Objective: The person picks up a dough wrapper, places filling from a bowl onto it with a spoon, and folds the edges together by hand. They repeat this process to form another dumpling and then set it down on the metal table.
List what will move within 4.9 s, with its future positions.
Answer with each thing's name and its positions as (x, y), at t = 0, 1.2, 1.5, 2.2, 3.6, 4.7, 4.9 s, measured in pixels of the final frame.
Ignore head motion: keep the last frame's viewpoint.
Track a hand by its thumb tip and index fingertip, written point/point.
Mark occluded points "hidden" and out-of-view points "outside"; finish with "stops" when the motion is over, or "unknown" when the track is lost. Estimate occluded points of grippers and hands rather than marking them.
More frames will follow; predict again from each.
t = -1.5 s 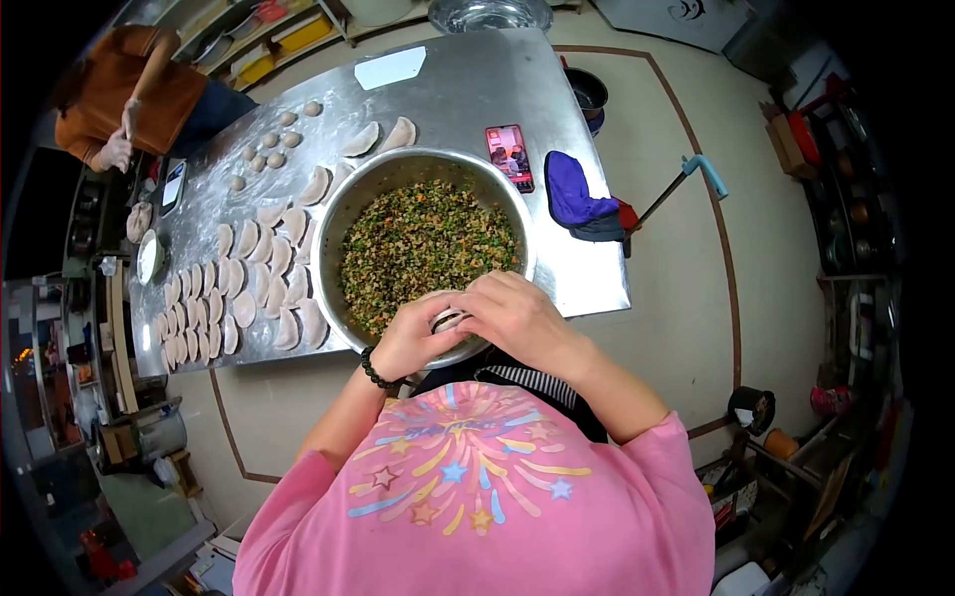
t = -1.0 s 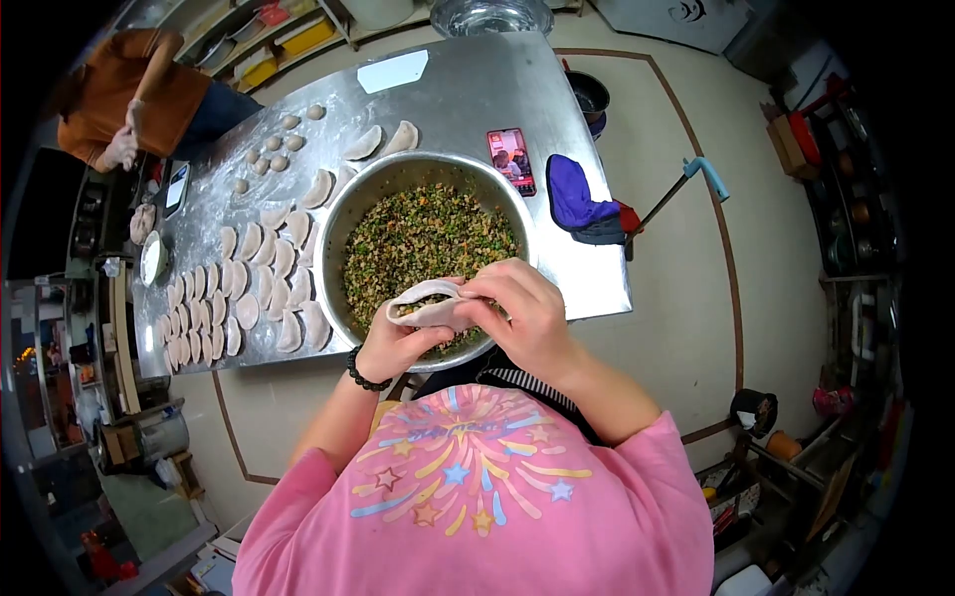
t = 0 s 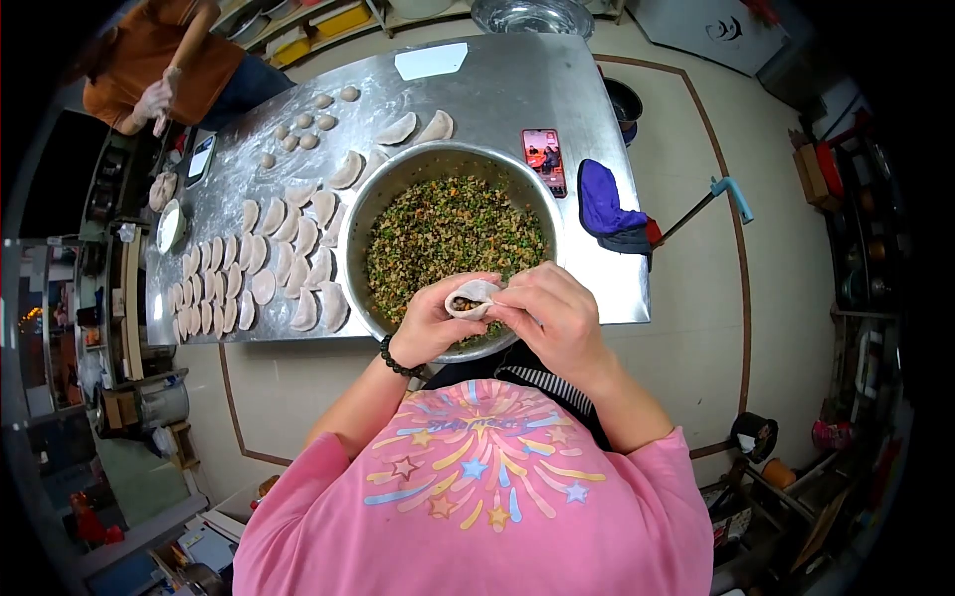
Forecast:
pale crescent dumpling: (472, 301) (487, 309) (489, 314) (493, 325) (488, 293) (474, 267) (468, 261)
left hand: (485, 333)/(491, 282) (496, 333)/(498, 300) (500, 325)/(502, 290) (489, 311)/(494, 320) (463, 265)/(507, 289) (435, 255)/(486, 253) (424, 252)/(477, 245)
right hand: (496, 312)/(505, 294) (483, 325)/(480, 279) (476, 330)/(457, 284) (501, 285)/(511, 295) (506, 285)/(515, 309) (488, 294)/(496, 313) (480, 300)/(489, 312)

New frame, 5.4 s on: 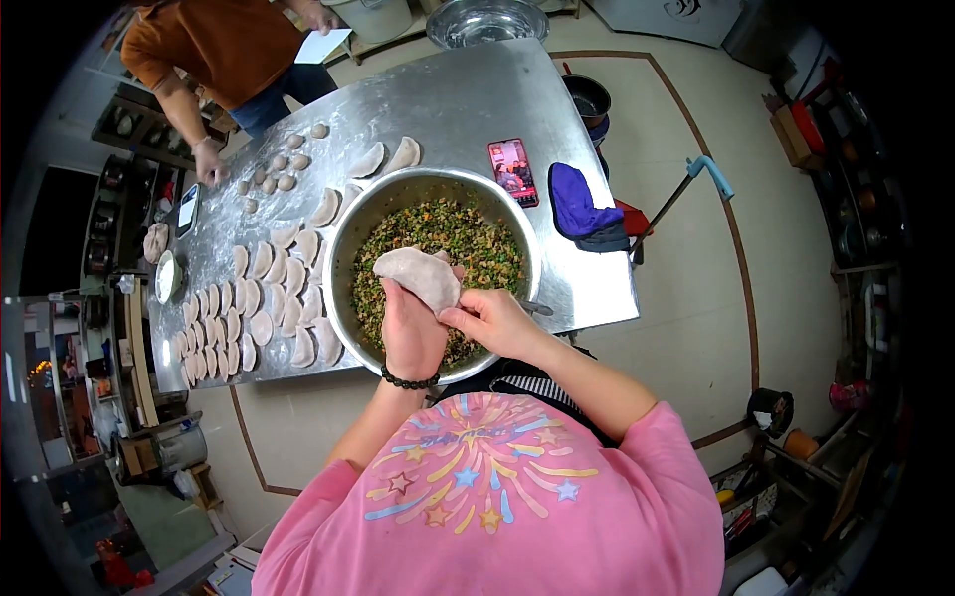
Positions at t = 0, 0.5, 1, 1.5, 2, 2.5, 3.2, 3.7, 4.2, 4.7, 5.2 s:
pale crescent dumpling: (421, 277) (443, 282) (464, 258) (461, 252) (466, 129) (457, 145) stops
metal spoon: (536, 308) (536, 308) (536, 308) (536, 308) (536, 308) (536, 308) (536, 308) (494, 293) (506, 315) (499, 325) (499, 323)
left hand: (381, 277)/(422, 250) (416, 271)/(445, 259) (419, 288)/(426, 294) (425, 275)/(432, 280) (364, 327)/(375, 333) (345, 371)/(354, 373) (335, 356)/(342, 363) (276, 369)/(276, 369) (266, 321)/(254, 327) (264, 322)/(254, 327) (248, 328)/(242, 332)
right hand: (442, 315)/(458, 324) (453, 285)/(459, 248) (464, 249)/(451, 237) (461, 241)/(453, 234) (457, 118)/(473, 111) (505, 104)/(506, 107) (525, 303)/(526, 281) (502, 301)/(500, 292) (520, 343)/(507, 322) (512, 351)/(507, 335) (502, 347)/(505, 337)

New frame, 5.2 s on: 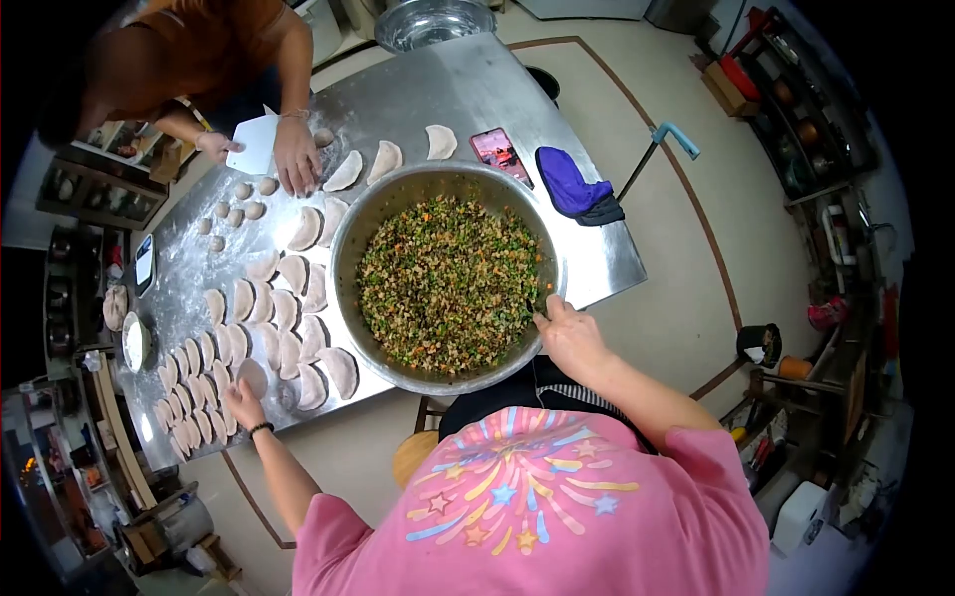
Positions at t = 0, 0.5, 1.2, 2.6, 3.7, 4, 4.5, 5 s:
round dough wrapper: (251, 378) (484, 331) (530, 294) (533, 295) (542, 301) (548, 298) (542, 313) (533, 302)
metal spoon: (534, 308) (544, 318) (558, 332) stops
left hand: (240, 379)/(234, 385) (449, 315)/(453, 307) (465, 305)/(472, 305) (467, 298)/(475, 292) (487, 300)/(487, 293) (485, 297)/(489, 289) (487, 308)/(490, 302) (489, 303)/(485, 293)
right hand: (548, 330)/(545, 321) (458, 308)/(456, 298) (486, 286)/(480, 284) (486, 288)/(481, 288) (496, 293)/(495, 290) (497, 281)/(494, 276) (499, 298)/(499, 289) (495, 293)/(497, 286)

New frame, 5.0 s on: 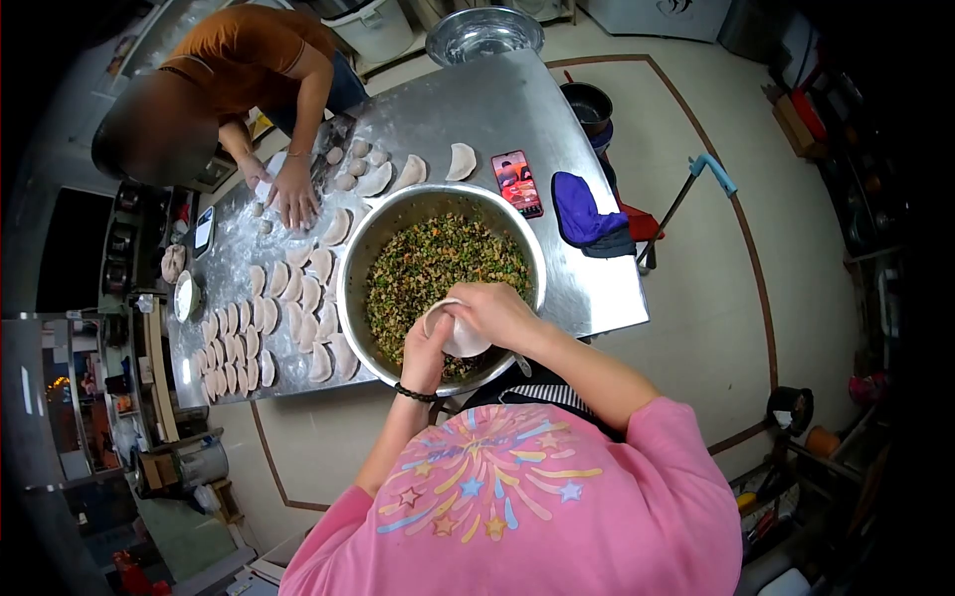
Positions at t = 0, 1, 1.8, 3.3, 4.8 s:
round dough wrapper: (461, 329) (379, 336) (365, 384) (353, 390) (426, 324)
metal spoon: (521, 361) (494, 336) (390, 271) (489, 264) (508, 304)
left hand: (452, 321)/(454, 311) (346, 324)/(360, 297) (346, 376)/(355, 358) (322, 390)/(337, 365) (393, 309)/(421, 296)
right hand: (451, 314)/(458, 308) (503, 376)/(512, 364) (409, 265)/(401, 269) (507, 268)/(509, 269) (538, 308)/(524, 299)

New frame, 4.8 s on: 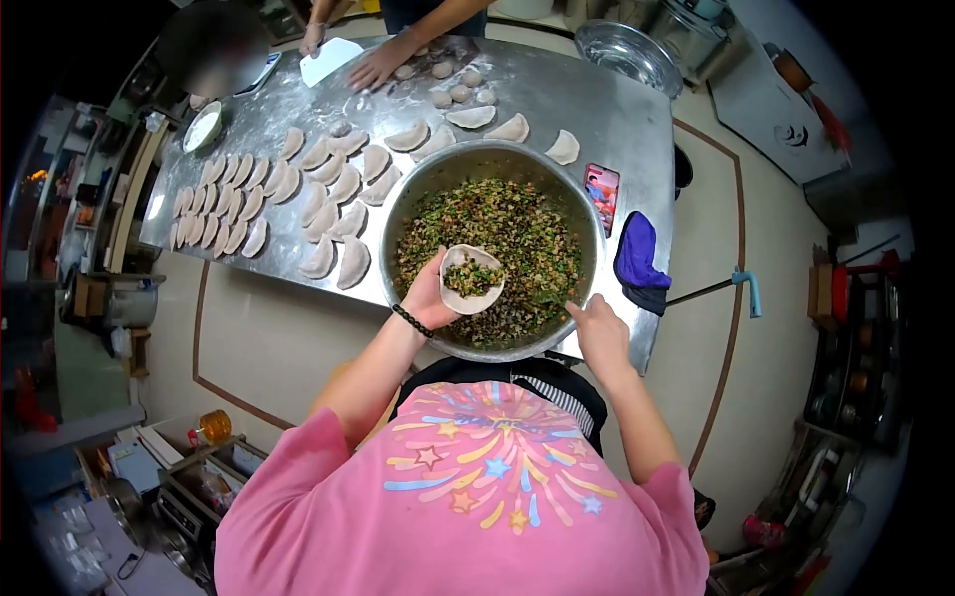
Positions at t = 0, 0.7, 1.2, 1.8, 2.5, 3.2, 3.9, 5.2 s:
round dough wrapper: (472, 279) (492, 273) (502, 278) (519, 313) (532, 295) (523, 294) (521, 299) (528, 305)
metal spoon: (564, 304) (598, 340) (598, 340) (598, 340) hidden hidden hidden hidden
left hand: (446, 247)/(481, 250) (456, 238)/(499, 239) (472, 247)/(509, 248) (519, 331)/(529, 294) (524, 317)/(529, 275) (516, 314)/(518, 274) (518, 320)/(525, 281) (532, 326)/(541, 299)
right hand: (582, 321)/(573, 306) (546, 301)/(540, 267) (536, 308)/(532, 284) (522, 313)/(530, 301) (575, 325)/(582, 302) (555, 319)/(567, 300) (556, 321)/(567, 310) (555, 321)/(564, 314)

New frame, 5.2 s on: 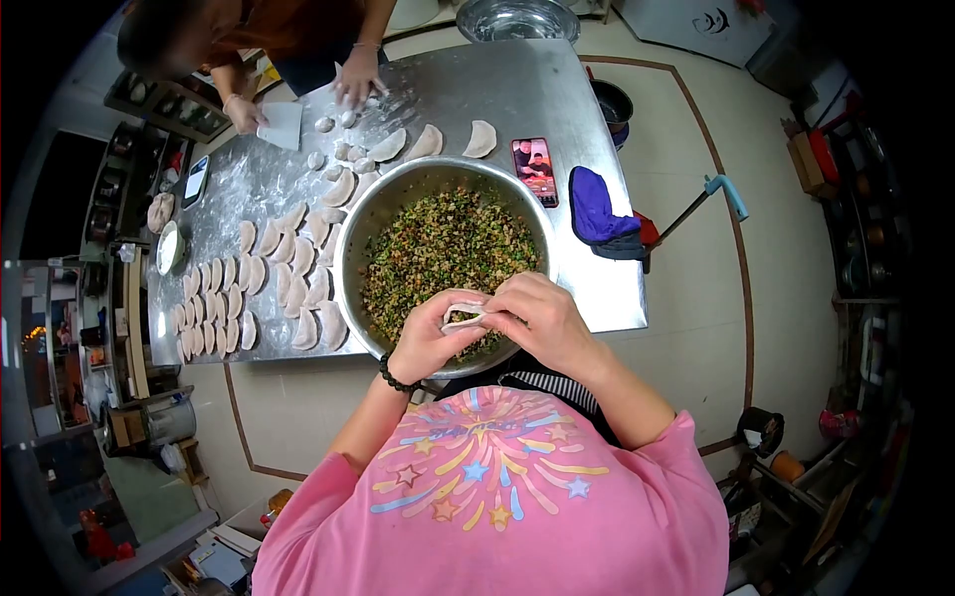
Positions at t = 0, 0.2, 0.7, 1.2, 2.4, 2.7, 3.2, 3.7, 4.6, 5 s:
round dough wrapper: (464, 316) (463, 317) (471, 319) (467, 321) (460, 303) (465, 306) (471, 312) (481, 320) (486, 346) (471, 325)
left hand: (480, 332)/(481, 302) (482, 332)/(482, 302) (485, 332)/(487, 307) (488, 335)/(488, 299) (477, 327)/(484, 287) (483, 334)/(488, 296) (489, 338)/(492, 305) (494, 338)/(498, 308) (484, 353)/(486, 341) (468, 319)/(476, 321)
right hand: (492, 322)/(499, 311) (491, 320)/(498, 310) (492, 325)/(493, 309) (485, 326)/(488, 313) (492, 310)/(494, 291) (491, 314)/(495, 296) (490, 322)/(499, 308) (492, 328)/(501, 314) (495, 323)/(508, 318) (485, 308)/(500, 308)

